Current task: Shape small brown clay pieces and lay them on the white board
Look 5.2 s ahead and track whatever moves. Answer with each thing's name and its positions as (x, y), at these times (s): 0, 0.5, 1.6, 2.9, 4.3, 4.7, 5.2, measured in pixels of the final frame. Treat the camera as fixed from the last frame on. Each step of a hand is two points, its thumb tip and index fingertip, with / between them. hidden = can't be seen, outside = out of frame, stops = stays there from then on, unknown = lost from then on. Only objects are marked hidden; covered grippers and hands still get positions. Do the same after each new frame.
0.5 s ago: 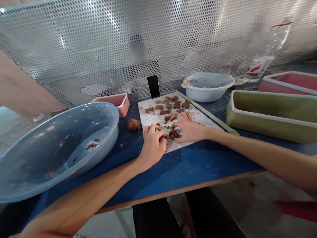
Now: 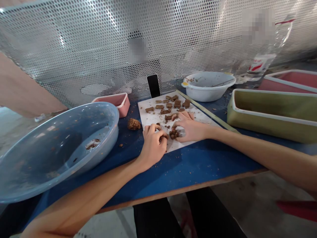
small brown clay piece: (173, 134) (174, 135) (175, 136) (176, 128) stops
left hand: (161, 137)/(167, 141) (161, 137)/(167, 141) (162, 138)/(167, 141) (167, 132)/(168, 127) (171, 131)/(171, 127) stops
right hand: (175, 138)/(174, 133) (176, 139)/(175, 134) (176, 140)/(177, 135) (178, 131)/(177, 127) (173, 135)/(172, 126) (174, 132)/(173, 126) (172, 135)/(171, 124)

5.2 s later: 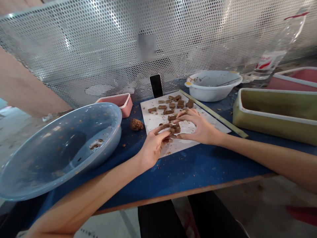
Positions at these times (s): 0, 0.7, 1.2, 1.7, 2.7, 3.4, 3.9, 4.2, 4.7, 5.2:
small brown clay piece: (176, 129) (177, 128) (178, 128) (180, 125) (183, 132) (181, 136) (180, 138) stops
left hand: (174, 131)/(175, 126) (173, 132)/(174, 125) (175, 132)/(175, 127) (165, 130)/(163, 123) (166, 132)/(167, 126) (166, 133)/(167, 127) (166, 133)/(168, 126) (166, 134)/(168, 126) (164, 134)/(169, 130) (170, 142)/(184, 143)
right hand: (175, 136)/(174, 125) (174, 135)/(175, 124) (176, 135)/(176, 124) (178, 131)/(179, 121) (186, 136)/(184, 131) (185, 139)/(183, 134) (183, 140)/(180, 135) (182, 141)/(178, 135) (183, 138)/(177, 130) (190, 138)/(184, 141)

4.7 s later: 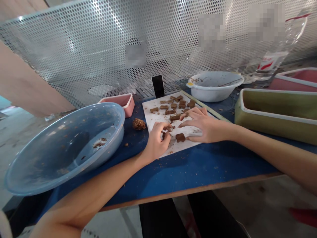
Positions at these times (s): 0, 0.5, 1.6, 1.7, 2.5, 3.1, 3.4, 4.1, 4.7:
left hand: (166, 133)/(172, 130) (172, 142)/(186, 142) (178, 142)/(179, 129) (180, 143)/(179, 129) (178, 141)/(176, 126) stops
right hand: (185, 138)/(180, 129) (192, 138)/(186, 140) (192, 140)/(182, 141) (192, 141)/(181, 142) (190, 136)/(184, 136) (189, 136)/(182, 136) (193, 141)/(184, 141) (193, 142)/(185, 138) (191, 129)/(181, 123)

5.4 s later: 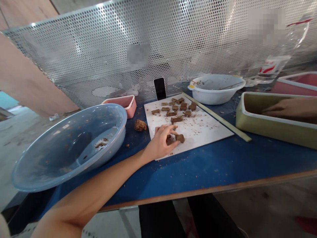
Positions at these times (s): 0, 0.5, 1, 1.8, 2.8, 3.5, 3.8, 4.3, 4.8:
left hand: (179, 142)/(177, 128) (179, 143)/(176, 127) (179, 143)/(176, 126) (179, 143)/(176, 126) (178, 142)/(177, 126) (178, 140)/(177, 127) (172, 137)/(177, 129) (165, 134)/(171, 137) (167, 136)/(173, 137)

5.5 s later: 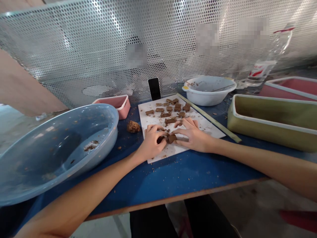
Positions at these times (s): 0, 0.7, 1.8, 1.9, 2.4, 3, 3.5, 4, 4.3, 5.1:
left hand: (165, 138)/(169, 138) (166, 139)/(168, 137) (168, 141)/(168, 139) (168, 141)/(168, 139) (163, 137)/(168, 136) (173, 142)/(170, 136) (173, 143)/(170, 137) (173, 143)/(170, 137) (173, 142)/(170, 137) (161, 141)/(165, 137)
right hand: (174, 141)/(172, 136) (174, 141)/(171, 136) (174, 141)/(171, 136) (174, 141)/(171, 137) (175, 142)/(170, 136) (175, 140)/(174, 134) (175, 141)/(174, 137) (175, 141)/(173, 137) (175, 141)/(173, 135) (183, 143)/(175, 133)

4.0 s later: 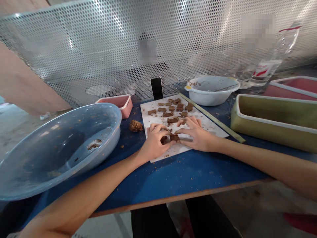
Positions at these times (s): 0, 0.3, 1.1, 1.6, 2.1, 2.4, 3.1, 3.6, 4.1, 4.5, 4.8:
left hand: (176, 142)/(172, 137) (175, 142)/(172, 137) (163, 140)/(167, 137) (170, 149)/(172, 145) (171, 149)/(173, 144) (170, 148)/(172, 146) (172, 151)/(175, 148) (169, 143)/(170, 137) (160, 138)/(163, 129) stops
right hand: (177, 140)/(175, 136) (177, 141)/(176, 134) (185, 143)/(177, 132) (184, 149)/(177, 142) (184, 151)/(177, 145) (185, 146)/(179, 141) (183, 153)/(175, 144) (184, 145)/(180, 139) (175, 142)/(173, 131) (174, 142)/(175, 139) (175, 141)/(175, 136)

